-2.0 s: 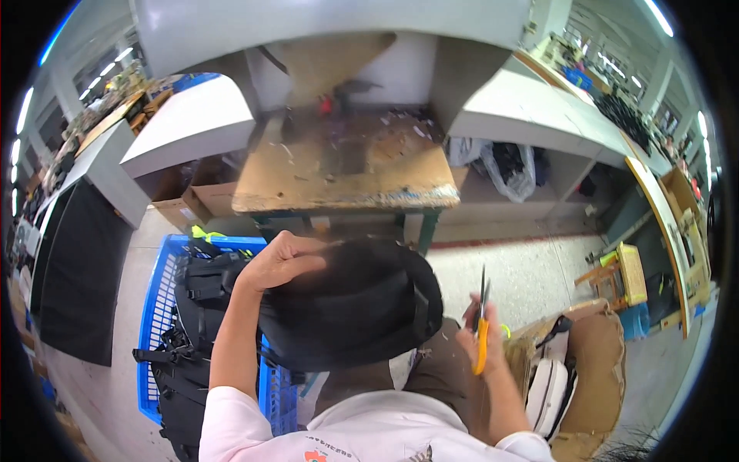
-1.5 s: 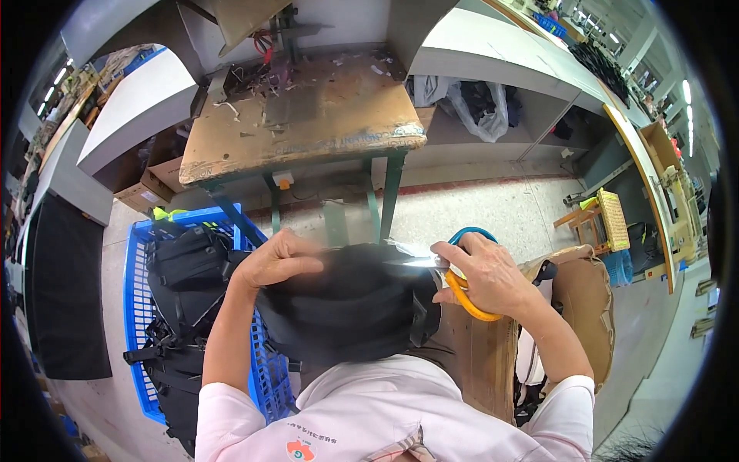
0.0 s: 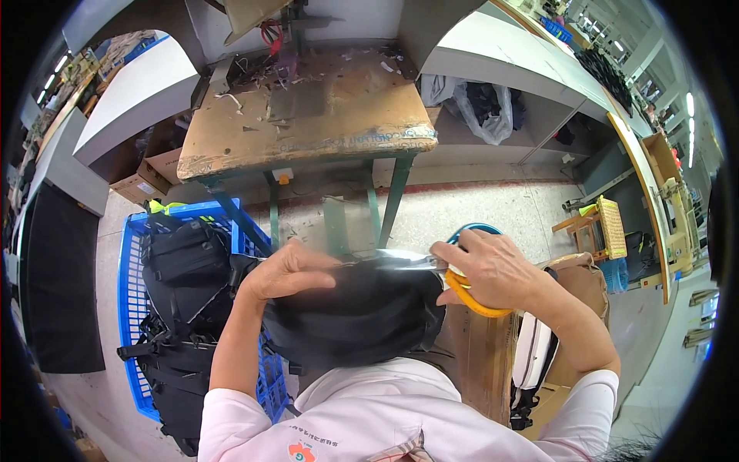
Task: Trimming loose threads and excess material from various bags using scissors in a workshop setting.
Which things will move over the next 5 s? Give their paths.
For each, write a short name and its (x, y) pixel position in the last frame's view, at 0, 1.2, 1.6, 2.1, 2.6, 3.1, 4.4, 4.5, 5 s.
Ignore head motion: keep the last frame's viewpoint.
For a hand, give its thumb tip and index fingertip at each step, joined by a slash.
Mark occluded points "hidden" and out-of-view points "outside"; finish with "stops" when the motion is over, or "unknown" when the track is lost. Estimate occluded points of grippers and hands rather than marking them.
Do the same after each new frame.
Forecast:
scissors with orange and blue handles: (448, 266) (444, 276) (459, 260) (424, 270) (442, 267) (441, 265) (428, 268) (424, 265) (415, 264)
left hand: (332, 286)/(336, 275) (347, 301)/(352, 285) (347, 296)/(352, 278) (272, 299)/(268, 268) (251, 285)/(245, 271) (249, 287)/(244, 272) (249, 292)/(244, 276) (247, 293)/(242, 277) (246, 301)/(241, 283)
right hand: (438, 292)/(444, 258) (441, 306)/(440, 267) (447, 290)/(446, 245) (417, 291)/(401, 261) (432, 306)/(424, 258) (444, 301)/(434, 259) (432, 304)/(429, 264) (429, 305)/(423, 260) (422, 303)/(408, 255)

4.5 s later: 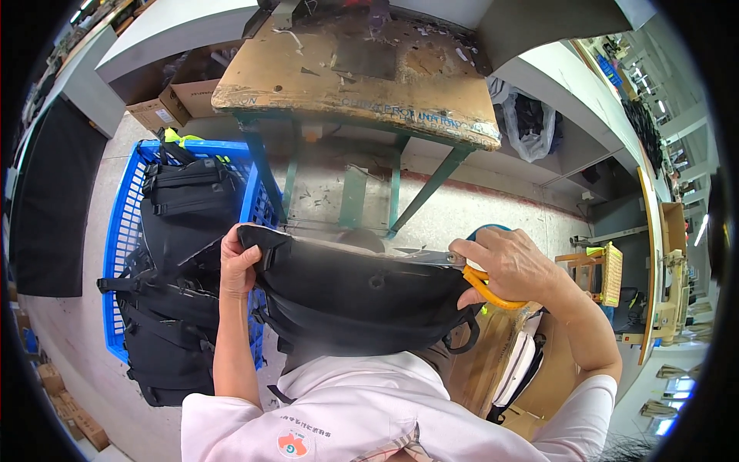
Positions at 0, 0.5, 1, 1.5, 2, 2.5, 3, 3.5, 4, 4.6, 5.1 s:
scissors with orange and blue handles: (464, 264) (456, 261) (447, 264) (438, 268) (422, 264) (419, 261) (409, 258) (408, 253) (401, 254) (388, 256) (382, 258)
black bag panel with beige lining: (363, 296) (361, 297) (356, 299) (352, 302) (346, 305) (343, 304) (339, 303) (336, 304) (330, 305) stops
left hand: (261, 251)/(257, 231) (258, 259)/(255, 237) (256, 257)/(250, 239) (254, 264)/(252, 241) (256, 269)/(253, 244) (252, 272)/(249, 249) (246, 276)/(245, 257) (240, 281)/(238, 266) (240, 284)/(240, 266) stops
right hand: (459, 307)/(464, 259) (452, 303)/(450, 250) (443, 295)/(445, 254) (436, 306)/(439, 264) (423, 309)/(418, 252) (419, 297)/(418, 254) (415, 297)/(407, 249) (413, 287)/(406, 244) (408, 288)/(398, 246) (394, 288)/(383, 248) (391, 294)/(380, 249)

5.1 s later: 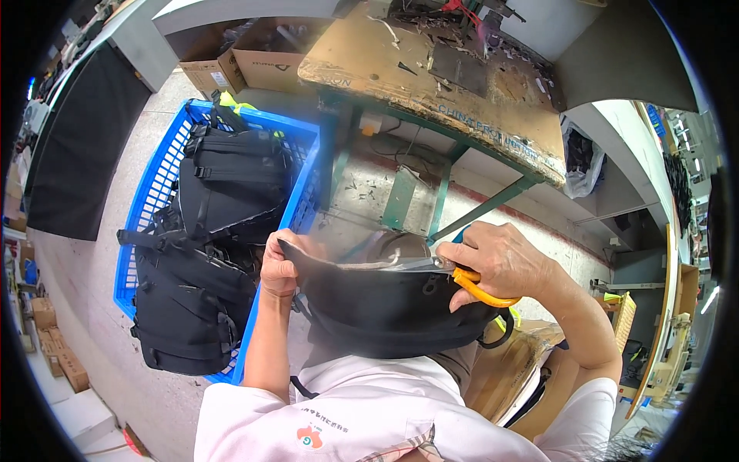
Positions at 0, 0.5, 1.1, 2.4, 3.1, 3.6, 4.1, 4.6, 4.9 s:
scissors with orange and blue handles: (451, 270) (444, 273) (439, 279) (451, 256) (490, 214) (484, 115) (485, 109) (517, 189) (504, 261)
black bag panel with beige lining: (385, 310) (387, 313) (386, 314) (390, 310) (331, 227) (327, 80) (345, 59) (375, 126) (376, 242)
left hand: (297, 272)/(299, 257) (298, 276)/(300, 263) (295, 276)/(299, 262) (301, 274)/(301, 256) (205, 162)/(204, 138) outside outside (275, 32)/(279, 18) (270, 176)/(267, 154)
right hand: (452, 307)/(451, 261) (450, 320)/(434, 262) (438, 316)/(434, 269) (432, 296)/(432, 240) (455, 229)/(467, 196) (453, 106)/(471, 99) (455, 98)/(471, 92) (487, 186)/(504, 168) (479, 266)/(493, 242)

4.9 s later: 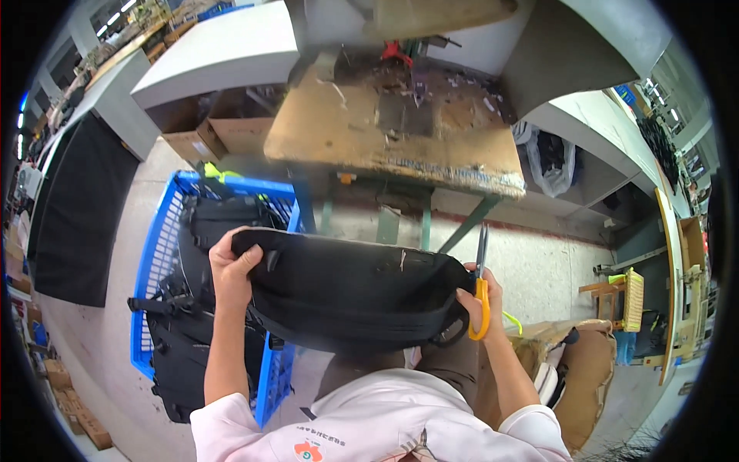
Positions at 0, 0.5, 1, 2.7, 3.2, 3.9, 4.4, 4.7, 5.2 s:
scissors with orange and blue handles: (479, 284) (444, 313) (427, 320) (473, 193) (482, 210) (441, 243) (424, 283) (395, 318) (452, 173)
black bag panel with beige lining: (356, 291) (368, 341) (365, 331) (358, 193) (369, 204) (413, 268) (219, 298) (235, 237) (317, 177)
left hand: (260, 250)/(255, 232) (392, 395)/(402, 386) (297, 264)/(288, 246) (292, 118)/(284, 109) (303, 131)/(296, 122) (349, 269)/(356, 186) (136, 293)/(136, 272) (143, 300)/(141, 277) (224, 224)/(226, 205)
right hand: (457, 293)/(466, 269) (414, 325)/(427, 298) (412, 350)/(403, 309) (448, 212)/(454, 187) (458, 231)/(460, 205) (428, 279)/(394, 219) (399, 309)/(403, 261) (365, 340)/(372, 291) (429, 190)/(442, 158)

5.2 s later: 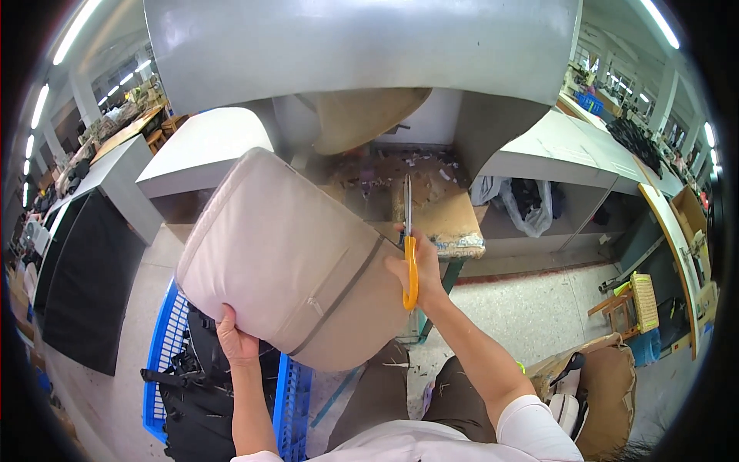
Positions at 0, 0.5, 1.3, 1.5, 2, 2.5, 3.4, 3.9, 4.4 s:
scissors with orange and blue handles: (409, 243) (408, 218) (401, 206) (404, 205) (392, 274) (358, 333) (430, 349) (577, 397) outside
black bag panel with beige lining: (294, 263) (309, 252) (301, 253) (303, 257) (310, 317) (322, 396) (151, 399) hidden hidden
beige-lined bag panel with zipper: (562, 411) (562, 411) (562, 411) (562, 411) (562, 411) (562, 411) (562, 411) (562, 411) (553, 426)
left hand: (223, 305)/(224, 289) (241, 283)/(242, 271) (232, 281)/(238, 272) (234, 280)/(241, 271) (282, 372)/(287, 360) (304, 431)/(276, 417) (134, 432)/(131, 428) (302, 331)/(312, 331) outside
right hand: (389, 261)/(398, 231) (390, 237)/(396, 210) (377, 224)/(386, 200) (382, 224)/(391, 200) (368, 298)/(368, 266) (341, 351)/(343, 329) (415, 360)/(416, 343) (559, 399)/(571, 387) outside

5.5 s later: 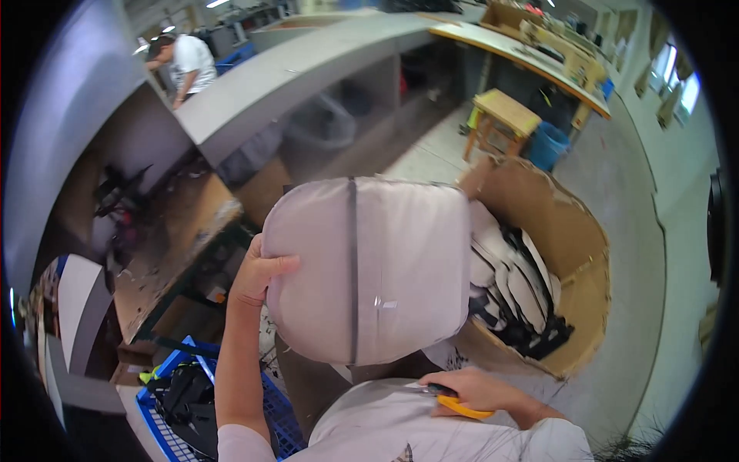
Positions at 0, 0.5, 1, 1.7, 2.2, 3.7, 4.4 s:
scissors with orange and blue handles: (445, 398) (402, 276) (368, 283) (375, 284) (392, 288) (438, 309) (377, 304)
beige-lined bag panel with zipper: (367, 270) (300, 340) (291, 338) (301, 339) (311, 340) (317, 331) (308, 332)
left hand: (300, 262)/(302, 232) (221, 328)/(229, 291) (219, 332)/(225, 302) (218, 338)/(222, 309) (211, 344)/(216, 307) (208, 280)/(217, 271) (209, 289)/(216, 279)
right hand: (432, 407)/(427, 375) (396, 323)/(382, 251) (364, 313)/(348, 260) (367, 322)/(357, 268) (398, 331)/(374, 276) (425, 339)/(425, 290) (376, 332)/(371, 291)

